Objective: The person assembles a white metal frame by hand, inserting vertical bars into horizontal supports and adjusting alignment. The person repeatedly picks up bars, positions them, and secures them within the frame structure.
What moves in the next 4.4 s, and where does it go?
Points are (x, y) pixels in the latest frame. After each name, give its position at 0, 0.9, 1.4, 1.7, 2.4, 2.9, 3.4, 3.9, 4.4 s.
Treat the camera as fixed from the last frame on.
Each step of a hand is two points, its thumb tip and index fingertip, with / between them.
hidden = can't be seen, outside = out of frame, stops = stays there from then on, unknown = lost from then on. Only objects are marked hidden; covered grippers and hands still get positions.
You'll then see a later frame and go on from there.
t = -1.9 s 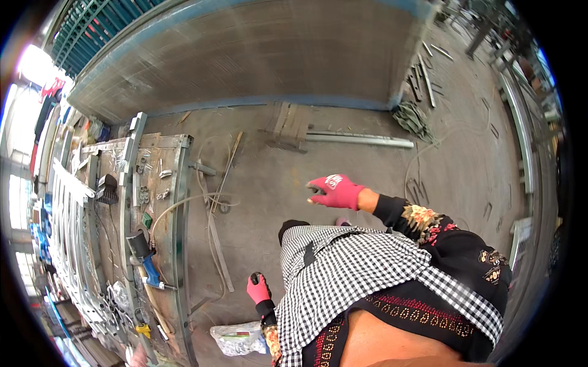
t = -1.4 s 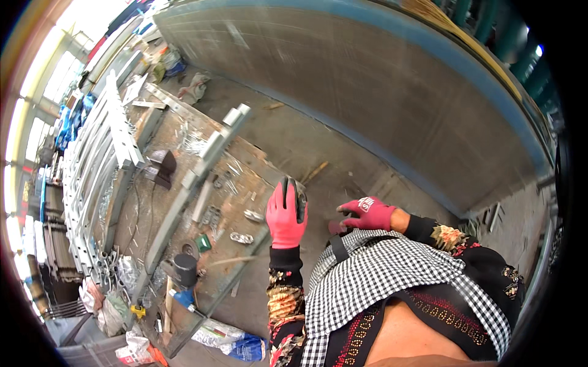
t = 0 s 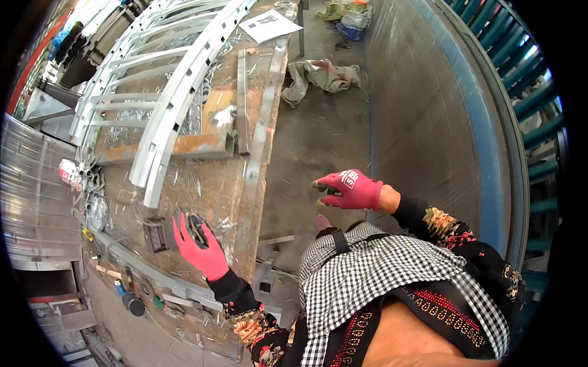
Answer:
white slotted metal rail: (188, 87) (205, 54) (218, 63) (224, 63) (210, 59) (212, 53) (197, 65) (194, 63) (201, 55)
white metal bar: hidden (144, 65) (144, 65) (144, 65) (144, 65) (144, 65) (146, 81) (146, 79) (142, 76)
left hand: (201, 225)/(182, 214) (147, 146)/(136, 147) (173, 148)/(149, 139) (163, 154)/(140, 138) (144, 140)/(128, 132) (151, 142)/(129, 134) (148, 140)/(127, 133) (148, 132)/(125, 132) (149, 129)/(126, 132)
right hand: (323, 203)/(318, 184) (237, 38)/(232, 33) (230, 44)/(218, 35) (241, 41)/(229, 33) (222, 46)/(213, 39) (171, 62)/(177, 66) (166, 100)/(174, 99) (151, 89)/(164, 89) (151, 88)/(162, 88)

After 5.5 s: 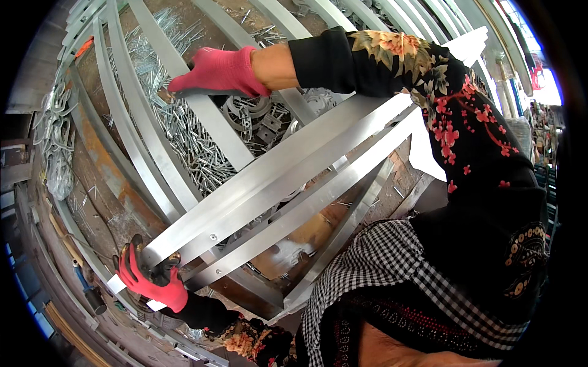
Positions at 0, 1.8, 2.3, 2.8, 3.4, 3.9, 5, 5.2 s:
white slotted metal rail: (335, 119) (301, 127) (311, 127) (315, 122) (310, 129) (299, 122) (293, 116) (294, 113)
white metal bar: (175, 62) (140, 56) (150, 70) (171, 65) (160, 80) (177, 71) (161, 74) (171, 66)
left hand: (174, 256)/(131, 244) (212, 210)/(180, 196) (243, 196)/(195, 183) (217, 215)/(177, 197) (221, 219)/(174, 205) (215, 209)/(175, 192) (209, 195)/(175, 172) (206, 194)/(177, 174)
right hand: (166, 93)/(195, 86) (153, 98)/(177, 91) (147, 115)/(174, 105) (156, 105)/(188, 93) (154, 111)/(186, 96) (160, 107)/(187, 94) (168, 104)/(197, 92) (168, 105)/(192, 88)

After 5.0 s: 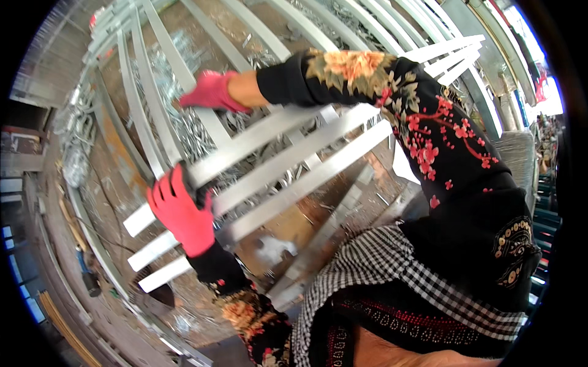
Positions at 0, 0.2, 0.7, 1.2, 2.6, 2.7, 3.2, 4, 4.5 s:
white slotted metal rail: (294, 117) (294, 115) (287, 115) (290, 135) (277, 133) (281, 131) (276, 136) (293, 140) (298, 134)
white metal bar: (184, 75) (193, 72) (201, 70) (211, 85) (210, 82) (212, 77) (204, 80) (213, 68) (197, 68)
left hand: (211, 183)/(184, 154) (209, 181)/(185, 156) (220, 173)/(197, 149) (242, 181)/(219, 157) (245, 169)/(228, 143) (248, 166)/(232, 141) (244, 173)/(230, 148) (265, 173)/(250, 147) (268, 173)/(248, 148)
right hand: (187, 99)/(213, 94) (187, 100)/(209, 91) (189, 97)/(209, 100) (208, 108)/(229, 107) (210, 104)/(223, 101) (209, 102)/(219, 102) (204, 113)/(217, 104) (217, 107)/(233, 106) (201, 79)/(223, 79)

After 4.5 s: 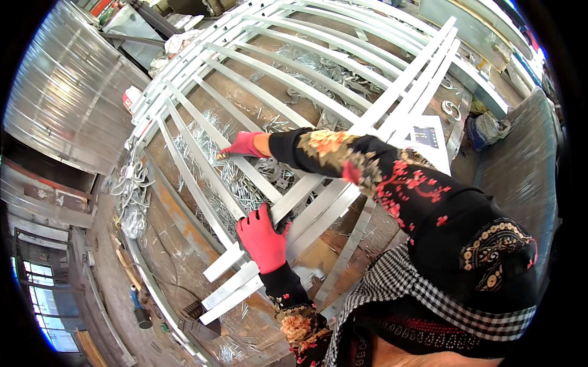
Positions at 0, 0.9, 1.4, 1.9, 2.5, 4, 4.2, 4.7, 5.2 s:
white slotted metal rail: (311, 182) (321, 183) (317, 179) (311, 181) (311, 181) (294, 201) (294, 211) (295, 212) (317, 196)
white metal bar: (219, 139) (224, 136) (218, 137) (225, 127) (174, 187) stops
white metal bar: (259, 94) (259, 94) (259, 94) (259, 94) (259, 94) (252, 149) (252, 155) (245, 143) (239, 120)
left hand: (291, 220)/(269, 201) (290, 227)/(270, 205) (284, 226)/(267, 202) (272, 213)/(258, 196) (234, 214)/(219, 205) (286, 227)/(254, 215) (293, 235)/(259, 224) (291, 241)/(259, 225) (292, 237)/(261, 217)
right hand: (224, 149)/(244, 144) (220, 147)/(233, 145) (216, 145)/(224, 147) (218, 142)/(234, 136) (357, 53)/(352, 61) (255, 175)/(272, 174) (257, 176)/(272, 177) (254, 175)/(276, 171) (255, 162)/(275, 164)

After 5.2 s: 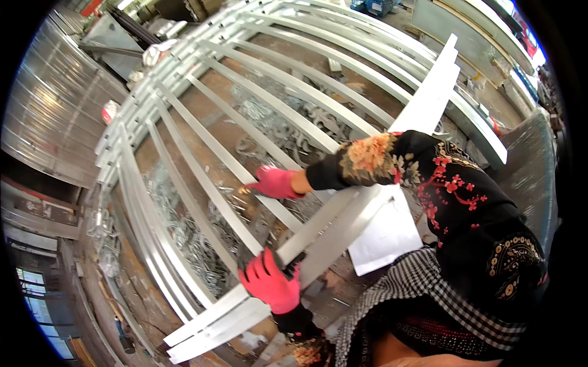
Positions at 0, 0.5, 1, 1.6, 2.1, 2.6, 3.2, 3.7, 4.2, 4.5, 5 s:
white slotted metal rail: (322, 220) (316, 231) (313, 238) (320, 243) (324, 239) (326, 236) (326, 239) (329, 234) (334, 231) (335, 238) (332, 233)
white metal bar: (221, 151) (233, 172) (228, 173) (247, 181) (260, 178) (261, 177) (271, 184) (251, 183) (254, 185) (252, 184) (261, 178)
left hand: (301, 261)/(267, 250) (304, 260)/(272, 251) (311, 256)/(277, 251) (317, 264)/(284, 260) (309, 261)/(288, 258) (315, 258)/(290, 258) (311, 259)/(294, 257) (320, 262)/(289, 261) (323, 265)/(291, 263) (328, 269)/(292, 265) (320, 260)/(284, 252)
right hand: (244, 191)/(262, 187) (241, 195)/(263, 191) (228, 188)/(248, 185) (244, 196)/(268, 192) (265, 183)/(259, 181) (267, 185)/(265, 181) (264, 193)/(263, 191) (248, 195)/(263, 186) (258, 197)/(276, 194) (263, 200)/(258, 195) (253, 197)/(273, 191)

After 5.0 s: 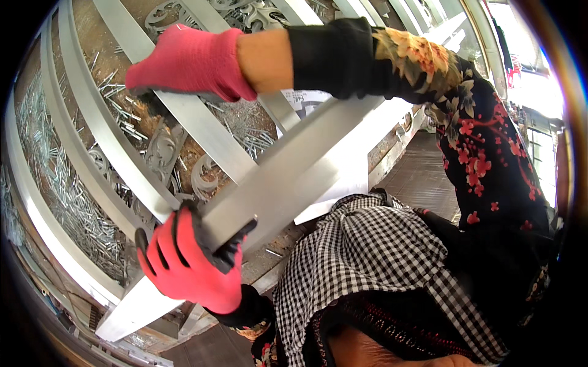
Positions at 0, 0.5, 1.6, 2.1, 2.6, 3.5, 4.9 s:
white slotted metal rail: (276, 174) (240, 156) (129, 187) (123, 171) (110, 228) (132, 240) (49, 76)
white metal bar: (37, 206) (37, 206) (37, 206) (48, 173) (55, 186) (67, 200) hidden
white metal bar: (154, 66) (146, 53) (80, 86) stops
left hand: (247, 224)/(176, 206) (217, 209)/(156, 188) (146, 205)/(100, 191) (129, 177)/(102, 173) (112, 182)/(107, 168) (133, 195)/(117, 176) unknown
right hand: (125, 91)/(167, 85) (126, 81)/(143, 83) (38, 176)/(56, 168) (56, 187)/(73, 173) (53, 192)/(69, 187) (57, 197)/(75, 192) unknown

